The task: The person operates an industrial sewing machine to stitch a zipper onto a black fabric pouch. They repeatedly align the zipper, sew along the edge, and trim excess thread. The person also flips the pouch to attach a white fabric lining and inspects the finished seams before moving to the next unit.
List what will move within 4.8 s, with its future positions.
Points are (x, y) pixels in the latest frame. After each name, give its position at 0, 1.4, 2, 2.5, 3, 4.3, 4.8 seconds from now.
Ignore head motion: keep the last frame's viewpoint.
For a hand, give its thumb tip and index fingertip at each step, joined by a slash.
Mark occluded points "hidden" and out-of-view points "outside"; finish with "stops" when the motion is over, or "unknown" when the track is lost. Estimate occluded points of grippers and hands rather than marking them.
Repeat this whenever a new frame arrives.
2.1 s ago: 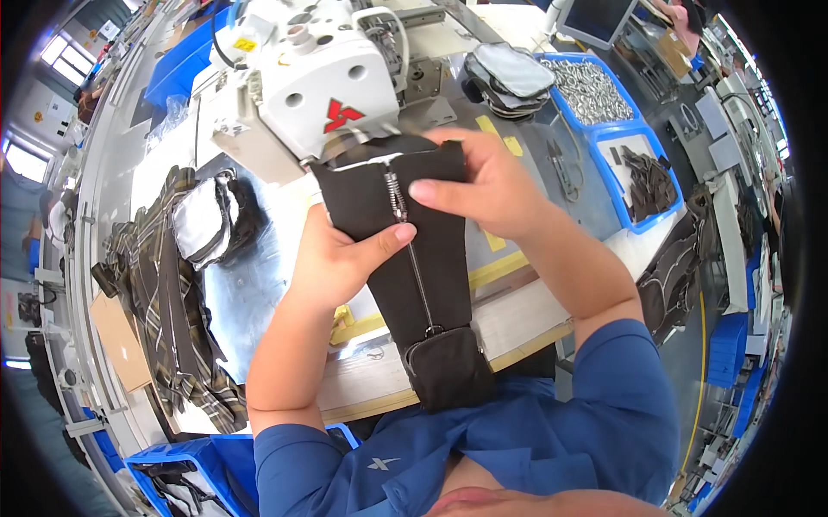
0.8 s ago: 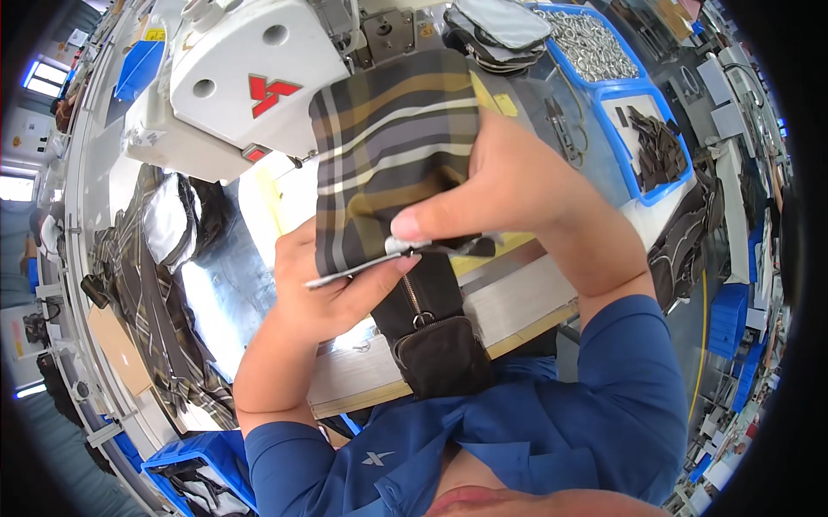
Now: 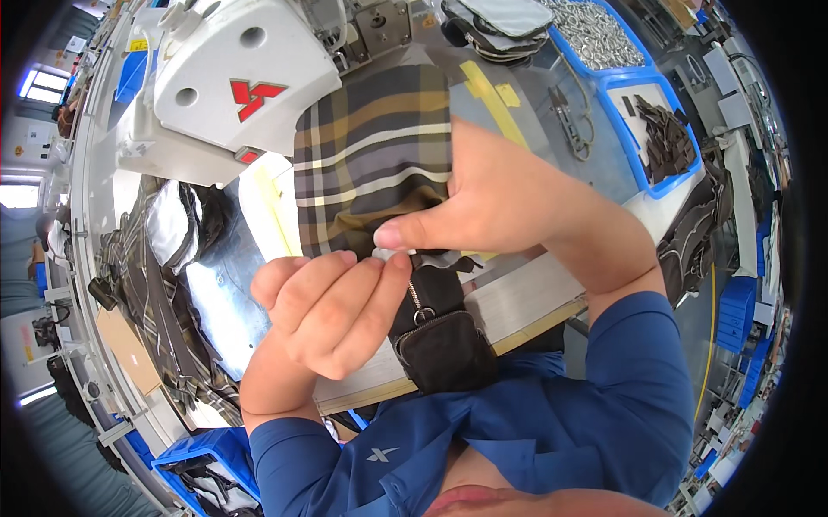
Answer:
black zippered pouch with plaid panel: (417, 274) (400, 278) (417, 332) (419, 330) (400, 311) (400, 339) (401, 295)
left hand: (376, 276)/(399, 262) (349, 276)/(355, 276) (379, 307)/(391, 312) (373, 308)/(383, 314) (378, 324)/(328, 299) (373, 312)/(355, 306) (349, 282)/(352, 208)
right hand: (387, 236)/(357, 178) (427, 252)/(361, 179) (416, 265)/(393, 259) (408, 274)/(387, 263) (407, 278)/(398, 268) (416, 308)/(411, 310) (387, 233)/(380, 209)

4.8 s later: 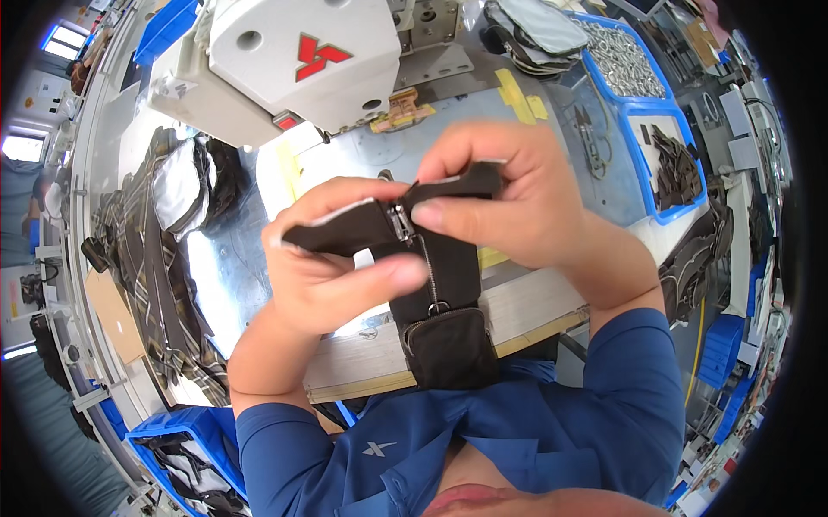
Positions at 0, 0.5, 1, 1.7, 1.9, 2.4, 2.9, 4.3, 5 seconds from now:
black zippered pouch with plaid panel: (433, 282) (428, 295) (432, 288) (432, 265) (437, 257) (442, 253) (448, 247) (448, 242) (443, 251)
left hand: (385, 263)/(393, 189) (413, 252)/(415, 229) (424, 241)/(427, 216) (401, 156)/(400, 147) (404, 142)/(404, 136) (430, 201)/(379, 156) (436, 228)/(407, 145) (439, 236)/(414, 150) (425, 231)/(405, 148)
right hand: (425, 219)/(420, 194) (439, 255)/(429, 228) (444, 235)/(442, 217) (417, 160)/(411, 151) (421, 146)/(416, 148) (424, 150)/(447, 149) (425, 144)/(446, 134) (430, 204)/(425, 156) (631, 101)/(638, 105)

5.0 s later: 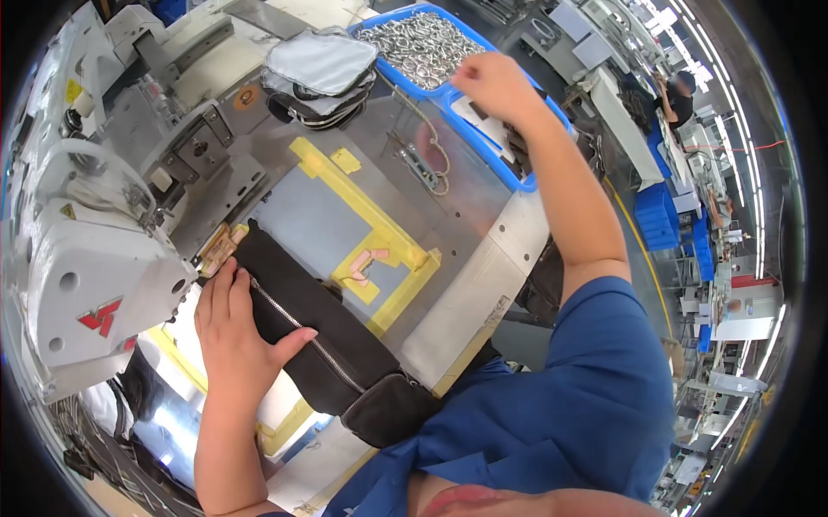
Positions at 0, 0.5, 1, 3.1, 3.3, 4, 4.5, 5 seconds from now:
black zippered pouch with plaid panel: (326, 346) (317, 340) (323, 335) (320, 339) (320, 339) (318, 337) (308, 352) (305, 354)
small black fabric tab: (479, 110) (454, 91) (245, 242) hidden hidden hidden hidden hidden
left hand: (302, 334)/(242, 273) (311, 332)/(254, 279) (319, 336)/(272, 289) (297, 318)/(254, 286) (297, 318)/(253, 286) (294, 320)/(246, 282) (277, 323)/(229, 282) (269, 321)/(222, 283)
right hand: (449, 86)/(460, 84) (447, 92)/(453, 92) (249, 242)/(265, 235) (273, 269)/(254, 258) (270, 268)/(252, 259) (274, 273)/(260, 267) (264, 272)/(253, 270) (252, 279)/(240, 270)

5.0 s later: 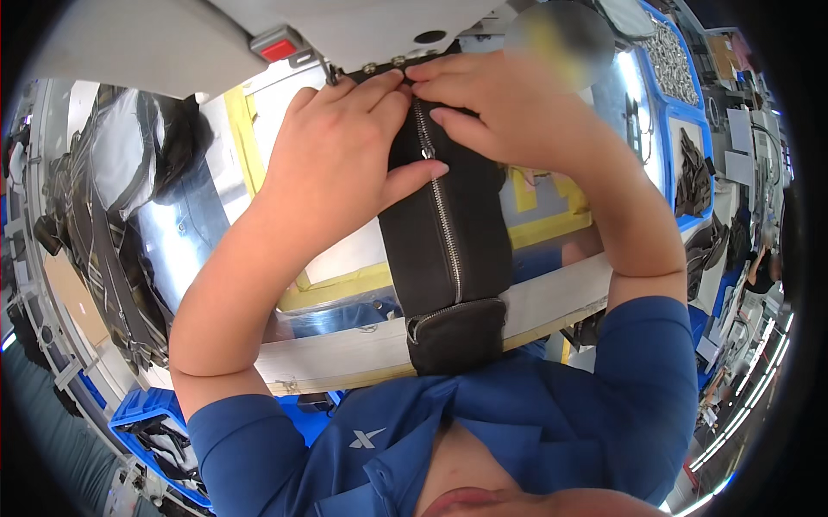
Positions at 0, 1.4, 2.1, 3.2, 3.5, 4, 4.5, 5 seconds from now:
black zippered pouch with plaid panel: (444, 226) (434, 222) (464, 213) (471, 222) (472, 219) (470, 216) (469, 216) (438, 221)
left hand: (427, 166)/(399, 91) (401, 191)/(396, 94) (442, 213)/(444, 135) (450, 214)/(439, 111) (451, 211)/(440, 106) (448, 199)/(437, 105) (435, 182)/(432, 105) (411, 163)/(390, 98)
right hand: (445, 110)/(428, 92) (434, 127)/(420, 104) (645, 58)/(650, 62) (462, 96)/(461, 88) (454, 75)/(457, 75) (475, 112)/(456, 84) (473, 112)/(456, 83) (434, 101)/(428, 87)

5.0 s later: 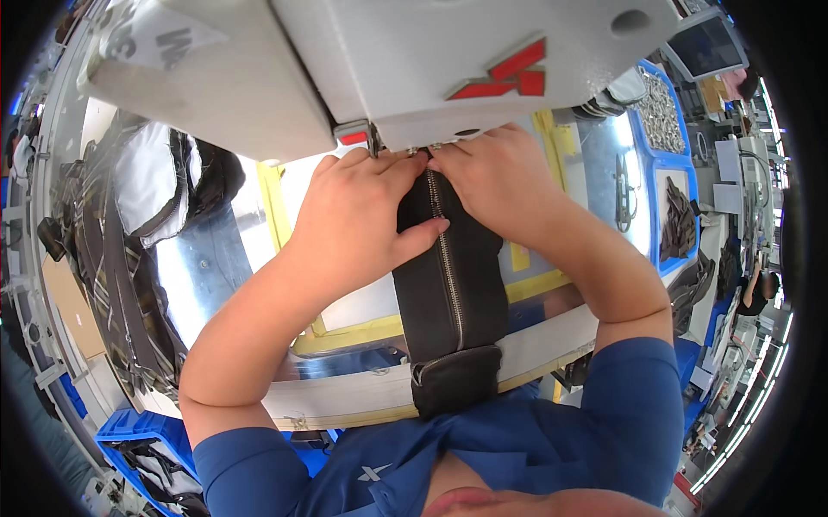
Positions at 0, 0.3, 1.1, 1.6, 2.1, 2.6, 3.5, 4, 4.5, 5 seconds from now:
white-lined black pocket piece: (624, 88) (624, 88) (624, 88) (624, 88) (624, 88) (624, 88) (624, 88) (624, 88) (624, 88) (614, 47)
left hand: (428, 226)/(412, 165) (430, 227)/(415, 166) (446, 241)/(422, 162) (449, 274)/(413, 159) (448, 269)/(407, 153) (451, 272)/(410, 154) (448, 259)/(410, 150) (445, 256)/(412, 148) (433, 266)/(399, 146) (443, 270)/(415, 164)
right hand: (450, 170)/(445, 156) (453, 172)/(446, 157) (438, 208)/(441, 151) (431, 235)/(441, 153) (431, 228)/(443, 150) (432, 231)/(442, 150) (432, 228)/(440, 146) (432, 225)/(438, 150) (471, 233)/(481, 223) (607, 83)/(615, 88)

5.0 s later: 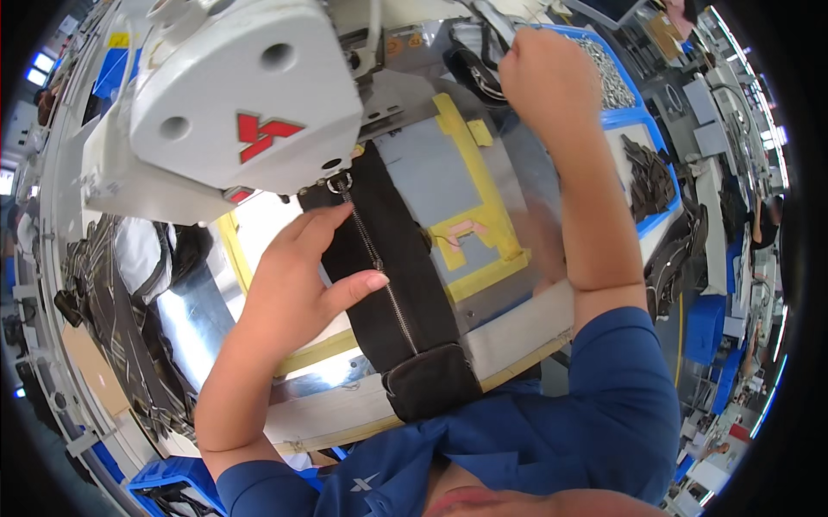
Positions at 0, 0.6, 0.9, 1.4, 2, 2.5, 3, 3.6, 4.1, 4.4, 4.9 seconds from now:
black zippered pouch with plaid panel: (391, 291) (406, 353) stops
white-lined black pocket piece: (494, 26) (384, 272) (380, 285) (369, 297) (372, 302) (372, 302) (372, 300) (374, 283) (362, 241) (355, 245) (345, 242)
left hand: (376, 284)/(336, 198) (334, 251)/(325, 217) (335, 247)/(326, 230) (338, 250)/(332, 243) (344, 257)/(340, 249) (344, 256)/(340, 247) (344, 257)/(338, 251) (333, 230)/(327, 230) (310, 189)/(297, 173) (305, 192)/(301, 174) (299, 190)/(298, 168)
right hand: (507, 64)/(518, 65) (390, 223)/(376, 198) (382, 234)/(368, 224) (377, 246)/(370, 236) (368, 249)/(366, 238) (371, 248)/(368, 240) (372, 240)/(368, 235) (366, 217)/(368, 214) (355, 163)/(367, 162) stops

